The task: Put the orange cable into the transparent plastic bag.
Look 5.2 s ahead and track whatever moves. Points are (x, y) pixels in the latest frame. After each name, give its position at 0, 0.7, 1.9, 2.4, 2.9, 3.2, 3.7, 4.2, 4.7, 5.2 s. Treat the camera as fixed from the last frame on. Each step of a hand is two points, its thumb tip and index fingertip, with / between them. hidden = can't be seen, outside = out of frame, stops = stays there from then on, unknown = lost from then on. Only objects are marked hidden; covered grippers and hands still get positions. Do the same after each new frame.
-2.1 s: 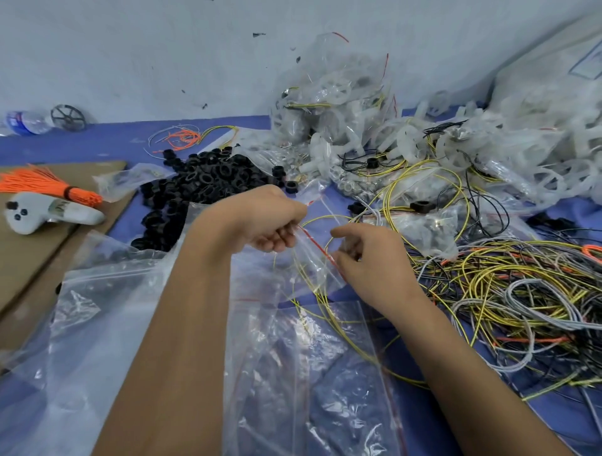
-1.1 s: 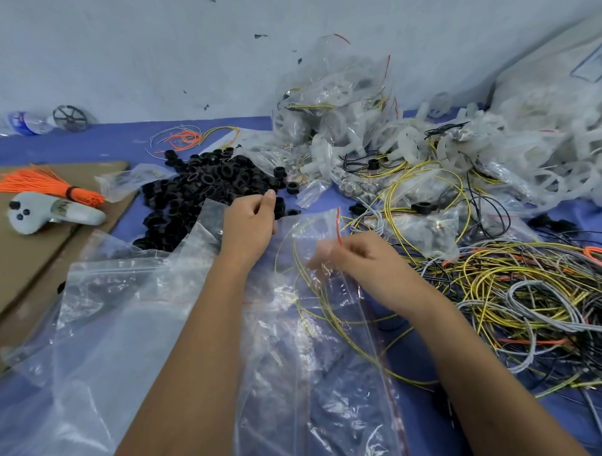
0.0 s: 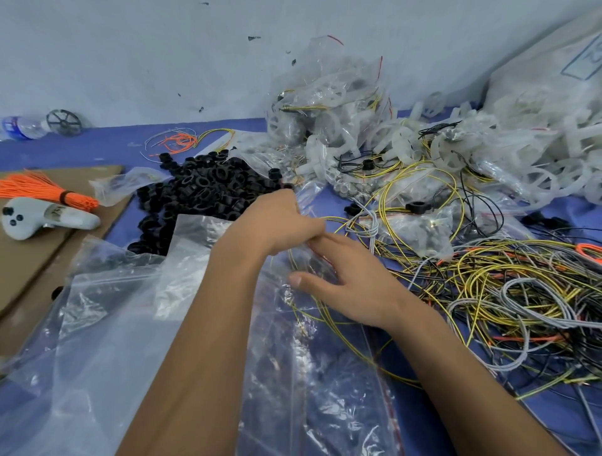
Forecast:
clear zip bag with red seal: (262, 268) (271, 266) (253, 249) (280, 266) (293, 270) (302, 257) (308, 247) (353, 254) (349, 263) (298, 256)
left hand: (317, 223)/(296, 222) (325, 240)/(303, 230) (333, 223)/(317, 227) (356, 230)/(350, 236) (368, 226)/(361, 232) (341, 210)/(336, 214) (332, 201)/(330, 204) (420, 231)/(425, 236) (425, 259)/(406, 262) (345, 239)/(328, 246)
right hand: (290, 271)/(300, 255) (376, 243)/(363, 227) (349, 236)/(350, 239) (338, 258)/(331, 250) (324, 263)/(319, 253) (340, 243)/(338, 248) (352, 217)/(342, 222) (444, 214)/(445, 223) (495, 276)/(497, 262) (497, 263)/(499, 260)

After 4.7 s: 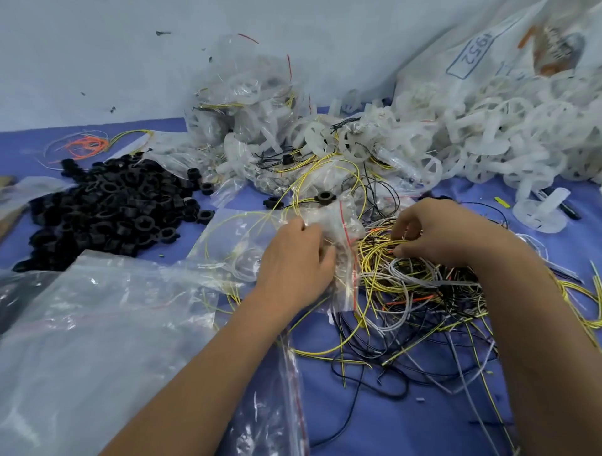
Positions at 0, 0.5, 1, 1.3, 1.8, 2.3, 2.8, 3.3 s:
clear zip bag with red seal: (263, 256) (215, 255) (223, 263) (224, 262) (225, 259) (226, 258) (209, 264) (207, 270)
coiled yellow cable: (384, 259) (380, 253) (390, 196) (368, 210) (333, 203) (357, 154) (319, 162) (309, 182)
left hand: (332, 244)/(315, 249) (262, 233)/(247, 242) (325, 230)/(298, 239) (332, 209)/(324, 221) (326, 228)/(327, 229) (311, 214)/(306, 234) (296, 224)/(263, 233) (300, 239)/(277, 238)
right hand: (388, 252)/(390, 240) (389, 241)/(390, 238) (411, 170)/(412, 165) (375, 183)/(368, 174) (367, 167)/(380, 150) (360, 170)/(360, 181) (343, 169)/(330, 184) (331, 189)/(320, 205)

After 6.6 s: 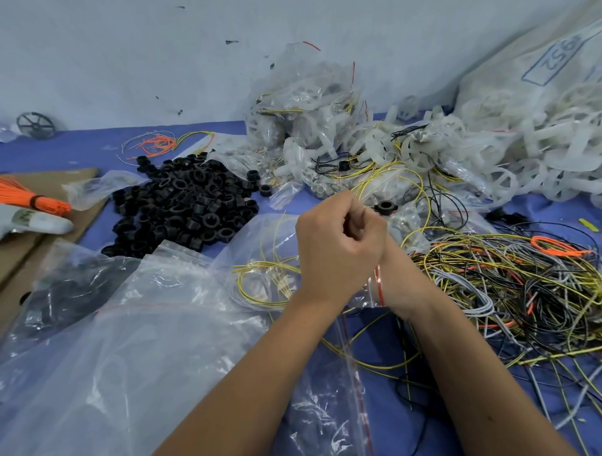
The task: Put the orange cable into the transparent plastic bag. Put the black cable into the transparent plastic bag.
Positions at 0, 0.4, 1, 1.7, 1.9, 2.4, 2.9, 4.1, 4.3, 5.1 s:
clear zip bag with red seal: (282, 261) (287, 254) (315, 251) (335, 257) (335, 257) (297, 267) (249, 267) (245, 261) (246, 263) (236, 267)
coiled yellow cable: (268, 284) (275, 277) (290, 277) (307, 276) (307, 276) (250, 283) (210, 292) (226, 292) (227, 293) (207, 297)
coiled orange cable: (557, 247) (557, 247) (557, 247) (543, 241) (548, 201) (385, 215) (339, 227) (270, 268) (257, 277) (210, 277)
left hand: (364, 212)/(354, 231) (357, 217)/(352, 239) (386, 223)/(375, 247) (509, 235)/(496, 257) (458, 225)/(447, 221) (318, 235)/(291, 221) (281, 228)/(260, 221) (331, 229)/(323, 247) (335, 232)/(327, 249) (320, 226)/(317, 249)

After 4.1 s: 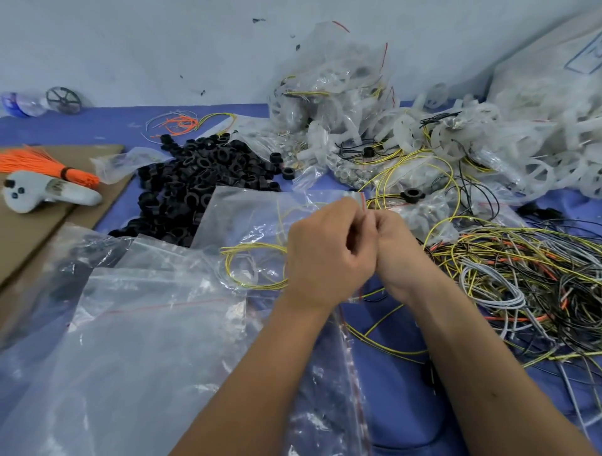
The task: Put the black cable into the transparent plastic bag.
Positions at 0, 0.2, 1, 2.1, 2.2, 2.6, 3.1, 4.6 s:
clear zip bag with red seal: (275, 237) (276, 238) (266, 242) (261, 241) (261, 241) (263, 240) (259, 240) (272, 235)
coiled yellow cable: (256, 266) (258, 266) (237, 269) (232, 264) (232, 264) (232, 263) (232, 263) (243, 259)
coiled orange cable: (296, 248) (283, 255) (237, 252) (245, 249) (245, 249) (245, 248) (244, 248) (255, 249)
black plastic ring: (351, 193) (351, 193) (351, 193) (351, 193) (351, 193) (354, 195) (358, 198) (266, 247)
left hand: (361, 211)/(350, 229) (366, 214)/(356, 230) (349, 208)/(344, 230) (310, 207)/(312, 226) (311, 208)/(314, 227) (313, 208)/(317, 227) (316, 212)/(317, 224) (351, 207)/(346, 224)
right hand: (340, 236)/(339, 247) (336, 230)/(336, 245) (366, 181)/(300, 215) (347, 201)/(344, 215) (349, 196)/(346, 204) (357, 201)/(351, 195) (355, 201)/(356, 187) (372, 178)/(325, 221)

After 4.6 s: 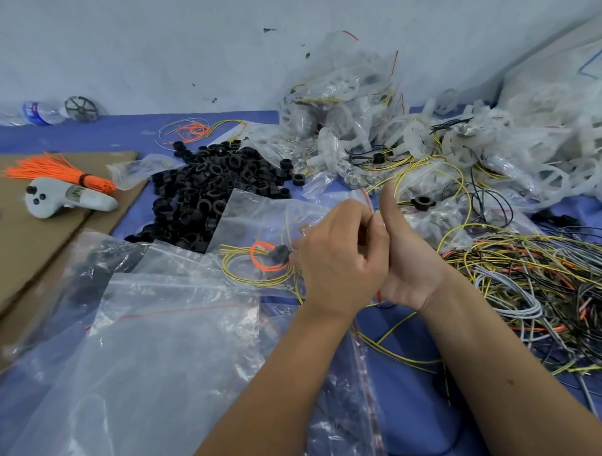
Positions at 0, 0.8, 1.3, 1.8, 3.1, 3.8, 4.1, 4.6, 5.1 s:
clear zip bag with red seal: (287, 243) (292, 248) (288, 249) (288, 249) (283, 250) (291, 250) (287, 248) (283, 241) (301, 239)
coiled orange cable: (269, 256) (266, 255) (267, 257) (267, 257) (269, 256) (269, 256) (269, 257) (270, 254) (283, 258)
small clear packet of metal parts: (437, 226) (412, 222) (398, 220) (431, 192) (340, 182) (427, 189) (422, 190) (377, 212) (323, 236)
left hand: (364, 215)/(359, 231) (360, 218)/(355, 236) (347, 222)/(348, 237) (350, 222)/(350, 237) (343, 202)/(334, 218) (385, 226)/(343, 224) (349, 230)/(345, 240) (347, 205)/(344, 211) (386, 220)/(385, 223)
right hand: (386, 186)/(338, 228) (381, 199)/(381, 226) (408, 228)/(423, 215) (446, 187)/(441, 199) (432, 174)/(421, 176) (418, 192)/(423, 183) (411, 197)/(415, 186) (360, 232)/(354, 236) (350, 229)/(343, 235)

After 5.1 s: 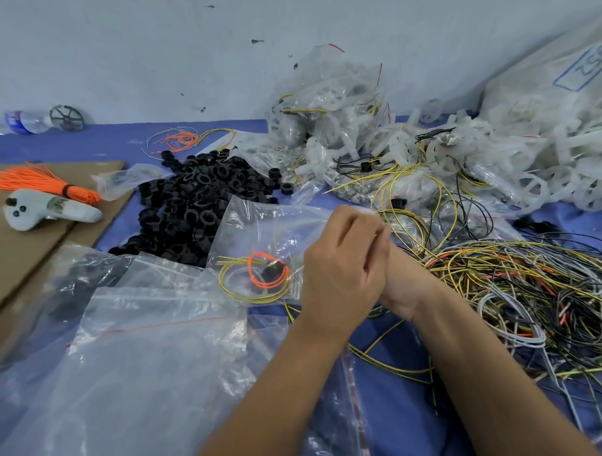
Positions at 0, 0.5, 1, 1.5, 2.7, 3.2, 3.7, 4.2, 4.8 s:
clear zip bag with red seal: (287, 249) (287, 250) (277, 250) (284, 253) (276, 259) (272, 256) (266, 258) (273, 261) (272, 261)
coiled yellow cable: (254, 280) (242, 279) (244, 274) (245, 285) (229, 288) stops
coiled orange cable: (268, 270) (255, 269) (257, 266) (257, 274) (242, 277) (240, 275) stops
black plastic ring: (272, 272) (263, 269) hidden hidden (243, 275) (239, 273) stops
small clear packet of metal parts: (309, 246) (287, 247) (280, 236) (272, 242) (234, 249) (236, 248) (238, 245) (246, 247) (249, 246)
left hand: (371, 229)/(370, 233) (365, 226)/(364, 233) (350, 217)/(345, 230) (353, 224)/(351, 235) (276, 221)/(283, 220) (283, 219)/(286, 220) (293, 222)/(291, 222) (371, 247)/(341, 236) (361, 254)/(335, 237)
right hand: (337, 239)/(328, 245) (338, 239)/(317, 245) (381, 194)/(313, 223) (370, 200)/(320, 232) (336, 239)/(329, 246) (348, 212)/(344, 224) (322, 178)/(313, 158) (335, 184)/(343, 169) (312, 168)/(332, 173)

